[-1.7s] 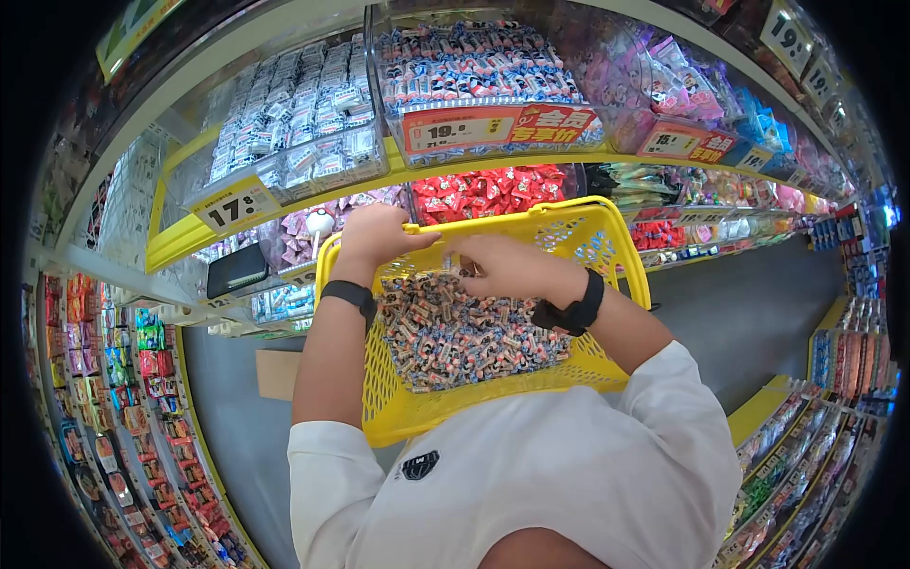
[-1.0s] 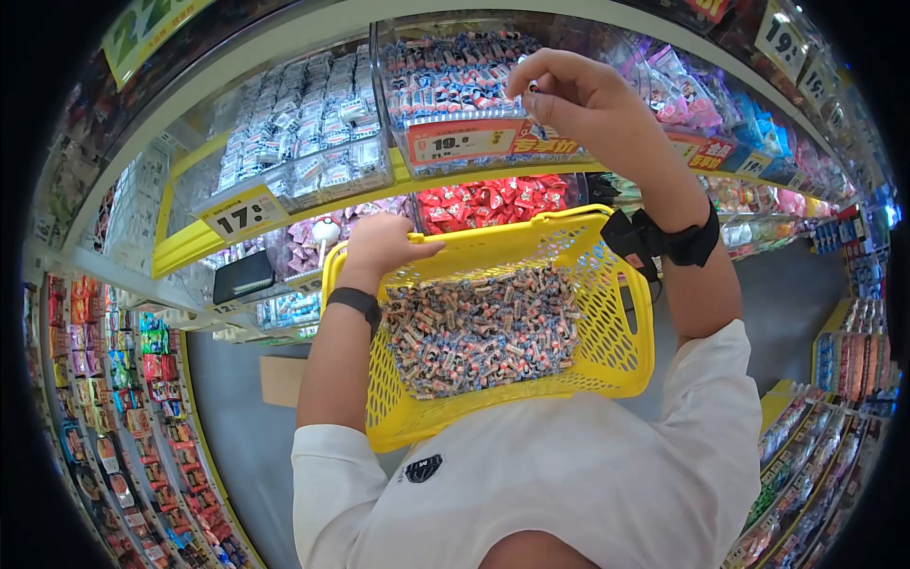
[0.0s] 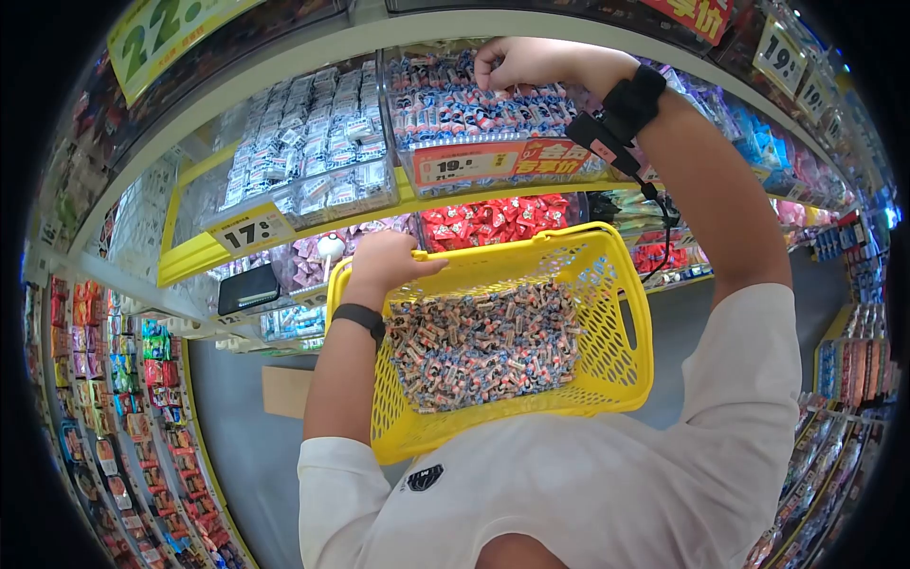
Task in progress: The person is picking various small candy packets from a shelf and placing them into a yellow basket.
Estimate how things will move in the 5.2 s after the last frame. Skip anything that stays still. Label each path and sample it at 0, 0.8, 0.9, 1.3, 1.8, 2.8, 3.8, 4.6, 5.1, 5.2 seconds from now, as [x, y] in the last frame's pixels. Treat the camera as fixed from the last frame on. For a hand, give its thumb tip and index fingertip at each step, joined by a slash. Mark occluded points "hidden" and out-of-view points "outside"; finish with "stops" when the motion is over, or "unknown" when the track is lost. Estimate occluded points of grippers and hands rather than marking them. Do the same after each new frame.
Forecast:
small wrapped candies: hidden hidden hidden hidden hidden hidden [484, 308] [519, 264] [550, 149] [544, 122]
right hand: [490, 90]/[484, 86] [494, 122]/[482, 104] [493, 122]/[482, 104] [483, 93]/[498, 89] [538, 151]/[546, 145] [492, 320]/[490, 317] [491, 312]/[490, 309] [519, 269]/[512, 268] [544, 144]/[533, 139] [539, 119]/[526, 114]

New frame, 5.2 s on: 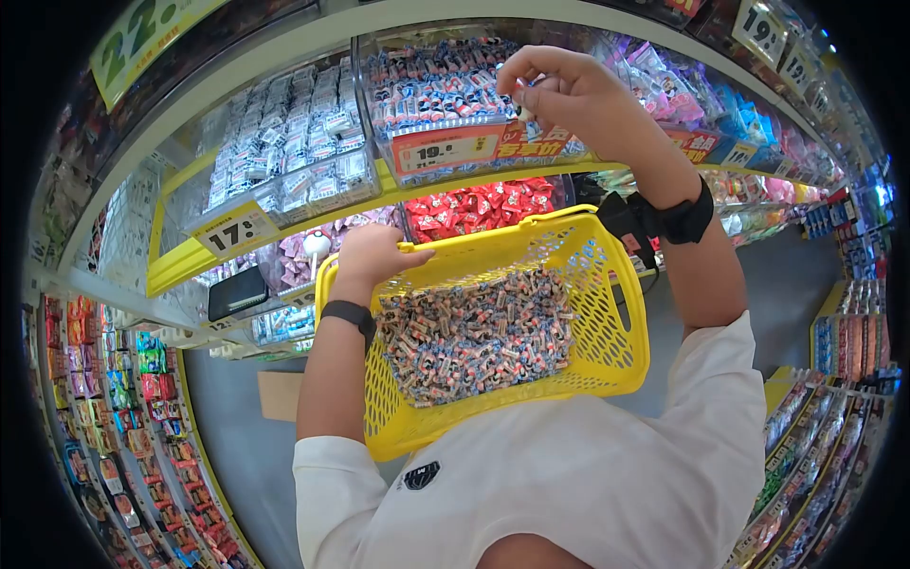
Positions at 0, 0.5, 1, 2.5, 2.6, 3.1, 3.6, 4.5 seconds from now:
small wrapped candies: [522, 102] [488, 63] hidden hidden hidden hidden hidden hidden
right hand: [517, 100]/[504, 95] [476, 53]/[478, 61] [467, 81]/[477, 85] [503, 260]/[504, 256] [502, 268]/[503, 264] [504, 312]/[497, 305] [514, 306]/[504, 302] [490, 267]/[482, 264]

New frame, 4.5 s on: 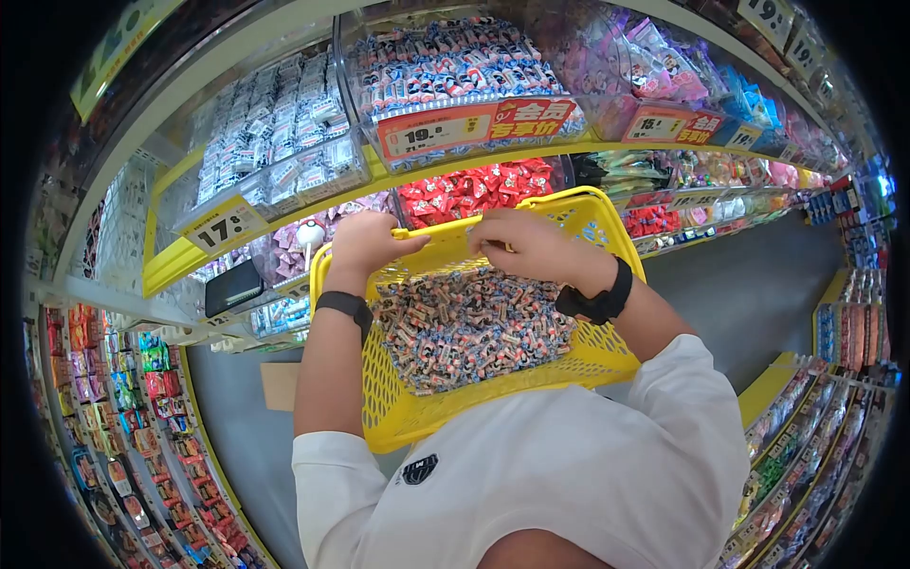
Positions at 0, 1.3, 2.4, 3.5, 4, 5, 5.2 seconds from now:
small wrapped candies: [503, 248] [483, 48] [498, 62] hidden hidden hidden hidden
right hand: [486, 252]/[479, 249] [480, 44]/[480, 44] [495, 88]/[492, 81] [507, 51]/[514, 54] [511, 169]/[518, 166] [450, 313]/[436, 303] [449, 316]/[434, 302]

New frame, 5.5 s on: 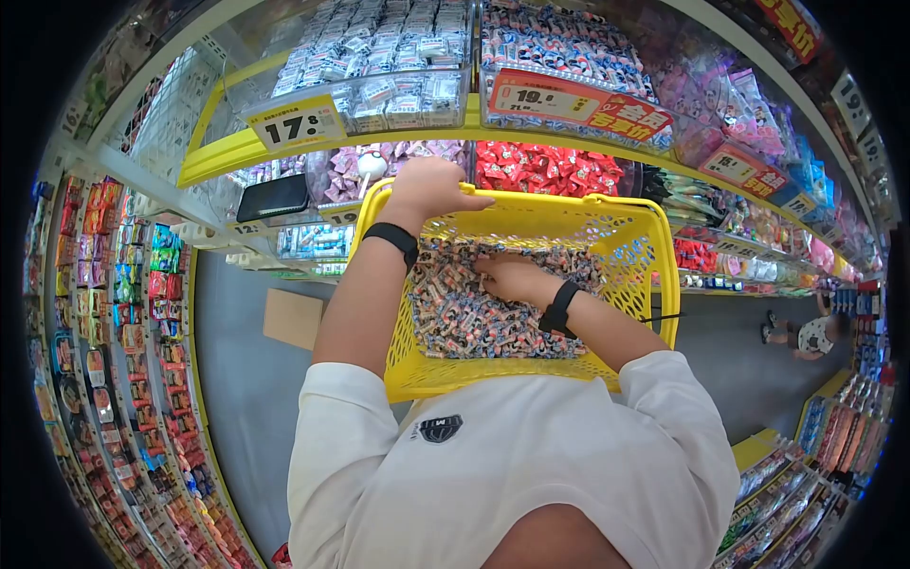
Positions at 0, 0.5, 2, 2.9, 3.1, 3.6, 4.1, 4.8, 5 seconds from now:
small wrapped candies: hidden [486, 273] [646, 57] [612, 35] [607, 41] hidden hidden hidden hidden
right hand: [490, 284]/[479, 271] [490, 281]/[486, 275] [644, 57]/[635, 54] [616, 60]/[603, 47] [613, 67]/[597, 49] [609, 73]/[601, 60] [600, 60]/[607, 57] [641, 86]/[649, 82] [589, 180]/[597, 175]

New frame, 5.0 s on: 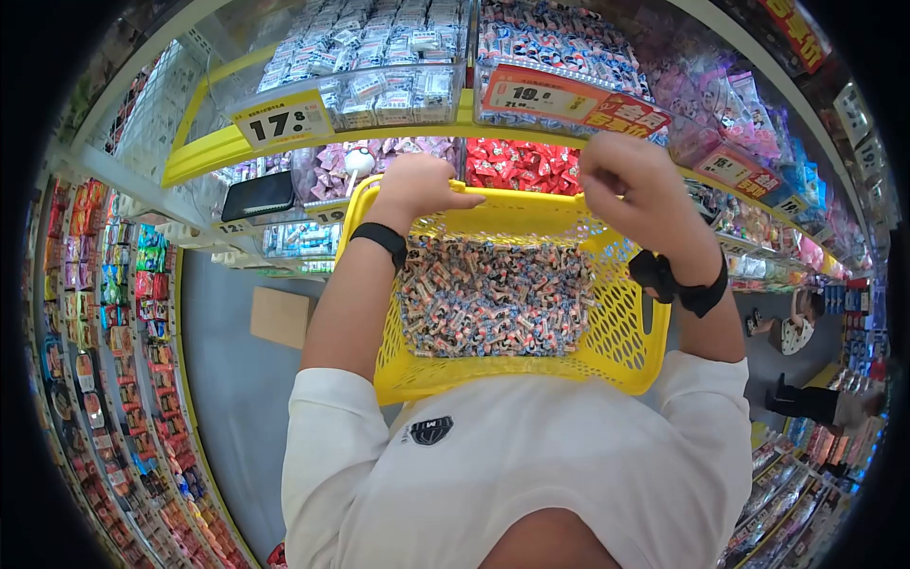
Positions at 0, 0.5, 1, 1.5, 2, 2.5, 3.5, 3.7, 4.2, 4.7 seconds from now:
small wrapped candies: hidden hidden hidden [481, 263] [510, 246] [625, 146] hidden hidden hidden hidden
right hand: [586, 181]/[595, 176] [493, 261]/[488, 254] [475, 280]/[471, 270] [481, 272]/[476, 266] [507, 250]/[490, 245] [623, 137]/[614, 126] [621, 44]/[621, 47] [614, 51]/[616, 57] [603, 65]/[606, 69] [612, 46]/[623, 52]

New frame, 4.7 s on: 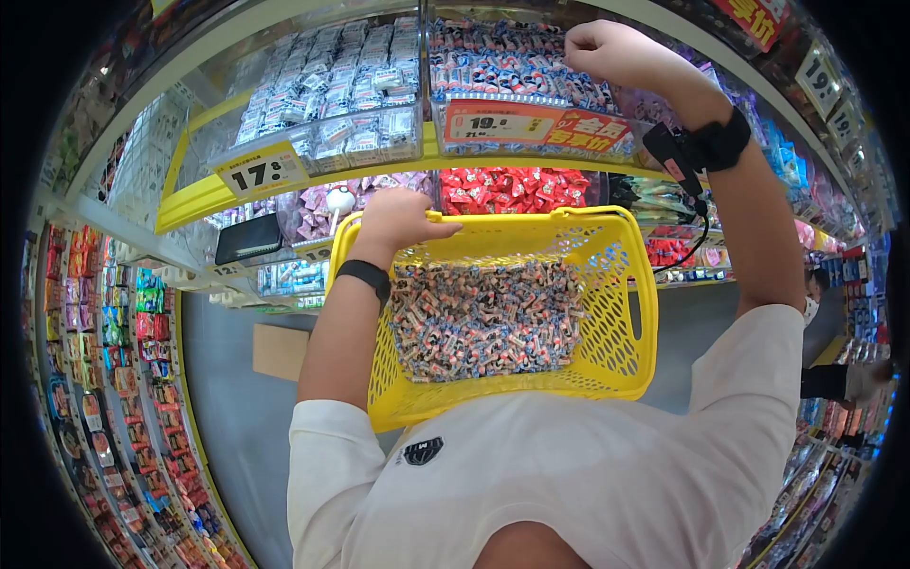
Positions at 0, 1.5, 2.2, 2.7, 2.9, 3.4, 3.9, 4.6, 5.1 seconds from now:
small wrapped candies: hidden hidden [439, 303] [466, 281] [507, 240] [600, 77] [589, 56] hidden hidden
right hand: [568, 59]/[580, 63] [444, 314]/[430, 304] [444, 305]/[435, 302] [476, 284]/[463, 281] [505, 244]/[492, 237] [600, 87]/[591, 76] [591, 50]/[583, 47] [574, 71]/[581, 76] [572, 63]/[581, 71]

